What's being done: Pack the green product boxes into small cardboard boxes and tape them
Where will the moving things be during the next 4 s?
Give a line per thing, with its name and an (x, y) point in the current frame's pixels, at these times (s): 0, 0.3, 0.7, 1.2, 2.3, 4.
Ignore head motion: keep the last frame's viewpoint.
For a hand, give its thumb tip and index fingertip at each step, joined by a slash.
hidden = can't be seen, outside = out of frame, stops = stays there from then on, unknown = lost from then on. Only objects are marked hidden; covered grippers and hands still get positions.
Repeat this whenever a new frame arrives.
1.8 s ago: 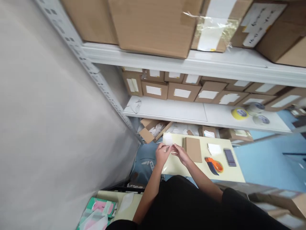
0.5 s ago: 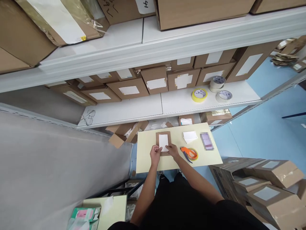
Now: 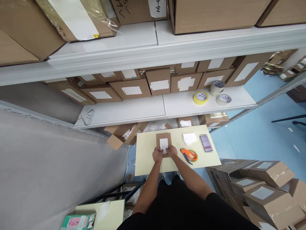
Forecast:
white shipping label: (164, 145) (164, 145) (165, 146) (150, 146) hidden hidden
small taped cardboard box: (164, 144) (164, 144) (164, 145) (155, 146) (241, 180) outside
left hand: (162, 150)/(160, 151) (162, 149)/(158, 151) (166, 151)/(167, 143) (152, 150)/(149, 145) (229, 191)/(229, 176) outside
right hand: (166, 149)/(166, 150) (167, 149)/(169, 149) (167, 154)/(172, 148) (162, 154)/(167, 147) (243, 209)/(243, 198) outside

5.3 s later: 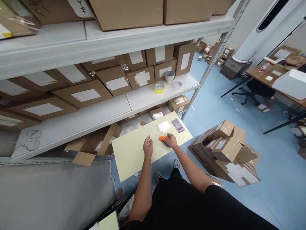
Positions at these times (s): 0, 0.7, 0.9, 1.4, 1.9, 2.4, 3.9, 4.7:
orange and blue tape dispenser: (164, 141) (163, 139) (165, 138) (157, 140) (150, 143) (153, 134) (150, 100) (146, 98)
left hand: (152, 139)/(150, 136) (151, 143)/(151, 142) (148, 140)/(148, 138) (144, 145)/(147, 141) (139, 154)/(142, 155) (144, 139)/(148, 139) (137, 125)/(128, 119) (116, 155)/(109, 153)
right hand: (166, 138)/(165, 136) (163, 142)/(165, 140) (165, 141)/(165, 139) (155, 152)/(157, 146) (148, 155)/(150, 148) (154, 144)/(155, 138) (153, 103)/(151, 98) (143, 109)/(140, 102)

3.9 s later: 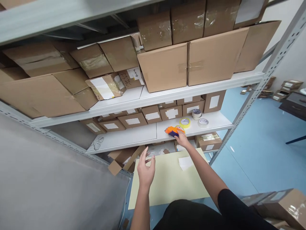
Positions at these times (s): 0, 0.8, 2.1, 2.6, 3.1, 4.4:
green and pink product box: hidden outside outside outside outside (150, 187)
left hand: (153, 155)/(148, 147) (132, 175)/(129, 171) outside outside outside (152, 192)/(150, 185)
right hand: (175, 136)/(175, 130) (166, 139)/(165, 132) outside outside outside (154, 190)/(152, 183)

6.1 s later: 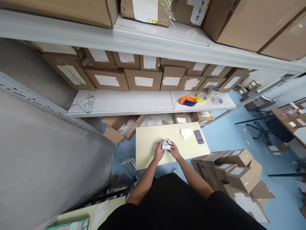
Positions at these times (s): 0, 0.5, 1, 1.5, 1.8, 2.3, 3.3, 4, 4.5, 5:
green and pink product box: (166, 145) (166, 147) (163, 155) (165, 148) (165, 148) (164, 148) (165, 149) (164, 149) (164, 149) (164, 146)
pale blue bottle: hidden hidden hidden hidden hidden hidden hidden (165, 149) (171, 147) (178, 145)
right hand: (169, 151)/(169, 141) (168, 146)/(168, 143) (165, 152)/(165, 149) (172, 146)/(170, 142) (169, 146)/(169, 143) (167, 147)/(166, 144) (170, 147)/(170, 146) (164, 154)/(166, 148) (174, 147)/(178, 141) (179, 145)/(183, 139)

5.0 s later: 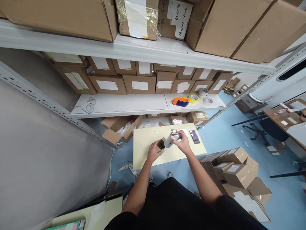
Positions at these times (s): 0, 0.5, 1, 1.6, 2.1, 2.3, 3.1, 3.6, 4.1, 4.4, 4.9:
green and pink product box: (161, 145) (159, 147) (149, 142) stops
pale blue bottle: (171, 139) (176, 138) (181, 138) (187, 132) (199, 133) (202, 133) (203, 134) (203, 132) (200, 132) (192, 133) (173, 139)
left hand: (163, 151)/(159, 141) (160, 140)/(157, 133) (182, 140)/(175, 130) (190, 129)/(177, 119) (206, 130)/(190, 117) (210, 131)/(193, 117) (207, 130)/(194, 117) (208, 126)/(197, 118) (208, 129)/(198, 118) (197, 131)/(189, 123) (177, 138)/(170, 129)
right hand: (172, 139)/(176, 133) (177, 137)/(180, 132) (182, 134)/(182, 129) (190, 144)/(190, 125) (203, 145)/(203, 126) (204, 145)/(206, 127) (204, 142)/(206, 126) (202, 141)/(206, 125) (200, 140)/(203, 124) (199, 133)/(198, 121) (173, 134)/(172, 127)

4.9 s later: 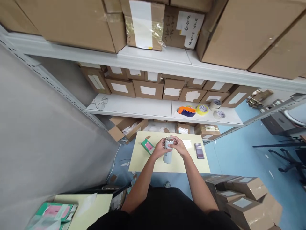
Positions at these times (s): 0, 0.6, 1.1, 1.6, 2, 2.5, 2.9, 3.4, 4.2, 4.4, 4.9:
green and pink product box: (148, 146) (149, 149) (158, 145) (161, 148) (160, 149) (160, 148) (160, 149) (160, 150) (145, 139) stops
pale blue bottle: (168, 150) (168, 147) (168, 137) (164, 143) (160, 147) (160, 147) hidden hidden hidden hidden hidden
left hand: (172, 151)/(168, 138) (149, 144)/(145, 140) (158, 146)/(159, 144) (159, 151)/(160, 150) (158, 152)/(159, 147) (158, 149)/(158, 143) (158, 151)/(161, 148) (158, 152)/(160, 147) (143, 139)/(142, 135) stops
right hand: (169, 145)/(170, 137) (170, 143)/(174, 138) (171, 136)/(177, 131) (162, 144)/(167, 139) (162, 151)/(168, 144) (163, 150)/(165, 147) (164, 149)/(164, 150) (163, 150)/(164, 149) (144, 139)/(146, 137) (144, 140)/(147, 136) (160, 142)/(163, 137)

